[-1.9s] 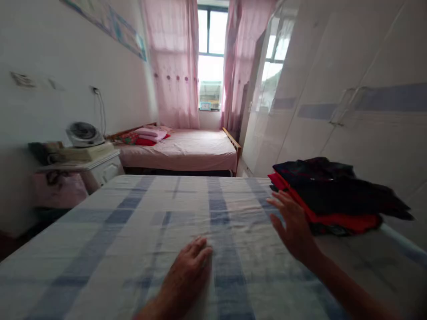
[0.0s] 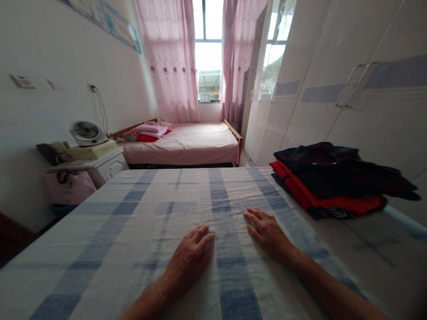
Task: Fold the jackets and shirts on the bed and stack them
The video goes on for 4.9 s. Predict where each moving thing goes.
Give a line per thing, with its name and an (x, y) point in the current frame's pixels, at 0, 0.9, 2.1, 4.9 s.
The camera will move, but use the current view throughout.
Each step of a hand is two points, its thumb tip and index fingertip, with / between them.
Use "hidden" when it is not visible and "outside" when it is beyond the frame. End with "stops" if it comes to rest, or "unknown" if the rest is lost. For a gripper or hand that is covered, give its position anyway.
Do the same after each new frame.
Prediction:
right hand: (250, 226)/(244, 215) (250, 228)/(243, 215) (324, 175)/(330, 176) (279, 211)/(273, 210)

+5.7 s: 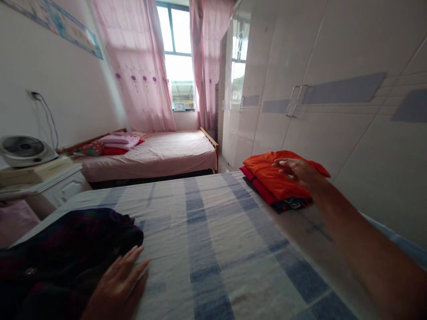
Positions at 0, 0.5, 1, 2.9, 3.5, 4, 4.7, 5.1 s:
orange shirt: (280, 173) (283, 174) (173, 241) hidden (97, 255) stops
red zip jacket with green badge: (267, 191) (267, 191) (267, 191) (267, 191) (267, 191) (278, 182) (235, 198) (194, 245)
right hand: (280, 163)/(276, 163) (268, 178)/(272, 174) (177, 230)/(180, 220) (227, 226)/(225, 224) (229, 223)/(225, 224) (277, 174)/(282, 168) (209, 191)/(212, 189) (226, 207)/(226, 207)

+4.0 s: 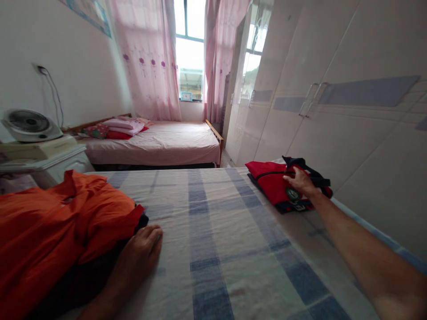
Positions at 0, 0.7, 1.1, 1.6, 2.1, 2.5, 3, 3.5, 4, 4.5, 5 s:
red zip jacket with green badge: (287, 182) (253, 194) (201, 238) (214, 238) (170, 193) (153, 230) (92, 248) (26, 268) outside (47, 233) outside
left hand: (162, 239)/(165, 235) (161, 239)/(165, 238) (152, 235)/(155, 221) (192, 239)/(193, 236) (140, 161)/(137, 160) (142, 174)/(138, 177) unknown
right hand: (285, 175)/(291, 169) (218, 184)/(220, 182) (233, 202)/(233, 202) (252, 210)/(248, 207) (250, 211)/(247, 211) (250, 212)/(247, 212) (248, 212)/(246, 212) (248, 213)/(246, 212) (248, 213)/(246, 212) (250, 213)/(245, 213) (280, 182)/(284, 179)

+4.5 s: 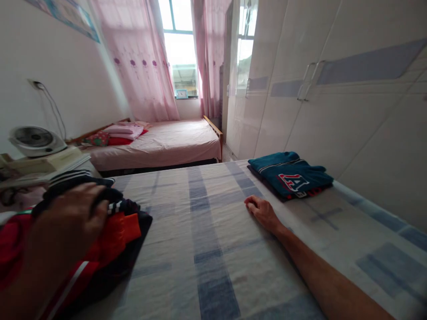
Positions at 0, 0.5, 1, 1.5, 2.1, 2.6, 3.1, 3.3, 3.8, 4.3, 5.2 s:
red zip jacket with green badge: (53, 240) outside stops
teal varsity jacket: (290, 174) (290, 174) (289, 173) (289, 173) (271, 176) (214, 227) (217, 232) stops
left hand: (126, 211)/(129, 199) (164, 239)/(166, 231) (165, 237)/(167, 229) (165, 237)/(167, 229) (165, 236)/(168, 229) (160, 236)/(167, 224) (207, 246)/(207, 226) (204, 233)/(205, 229) (201, 211)/(197, 208) (200, 226)/(202, 221) (203, 233)/(204, 228)
right hand: (249, 204)/(245, 205) (279, 171)/(284, 167) (275, 170)/(281, 169) (279, 170)/(279, 169) (257, 145)/(255, 150) (227, 179)/(231, 179) (240, 194)/(237, 194) (245, 191)/(241, 190) (253, 188)/(249, 189) (252, 189)/(247, 189) (249, 192)/(244, 192)

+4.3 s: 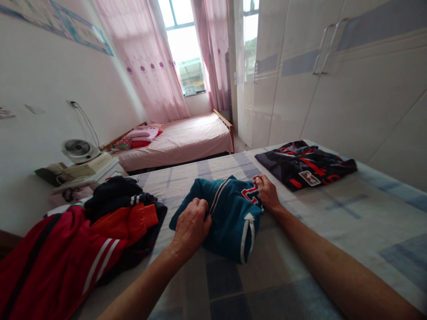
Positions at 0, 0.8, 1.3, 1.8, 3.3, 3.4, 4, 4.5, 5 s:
teal varsity jacket: (222, 215) (224, 217) (179, 179) (170, 229) (59, 260) (61, 258) (43, 263) (34, 263) (16, 271)
left hand: (206, 213)/(208, 209) (209, 220)/(209, 215) (157, 159)/(152, 152) (155, 189)/(157, 188) (49, 227)/(25, 219) (46, 222)/(22, 213) (162, 249)/(169, 227) (3, 187)/outside (182, 219)/(186, 214)
right hand: (258, 179)/(253, 179) (255, 182)/(251, 182) (255, 181)/(250, 182) (252, 185)/(248, 184) (251, 188)/(249, 185) (251, 188)/(249, 185) (251, 188)/(249, 186) (251, 188)/(249, 186) (255, 183)/(252, 182)

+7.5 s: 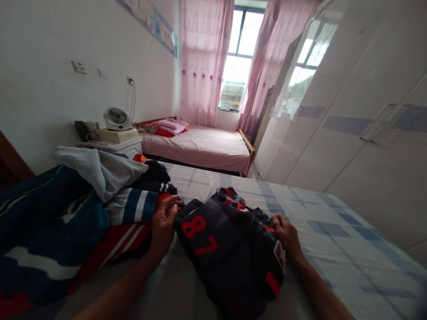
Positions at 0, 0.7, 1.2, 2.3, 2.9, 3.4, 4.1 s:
black and red numbered jersey: (232, 249) (244, 249) (298, 254) hidden (216, 284) outside (117, 227)
left hand: (178, 208)/(181, 197) (212, 243)/(210, 243) (229, 189)/(223, 192) unknown
right hand: (275, 218)/(272, 224) (278, 219)/(275, 220) (278, 221)/(273, 219) (275, 223)/(271, 219) (273, 223)/(271, 220) (263, 223)/(258, 224) (268, 231)/(264, 226)

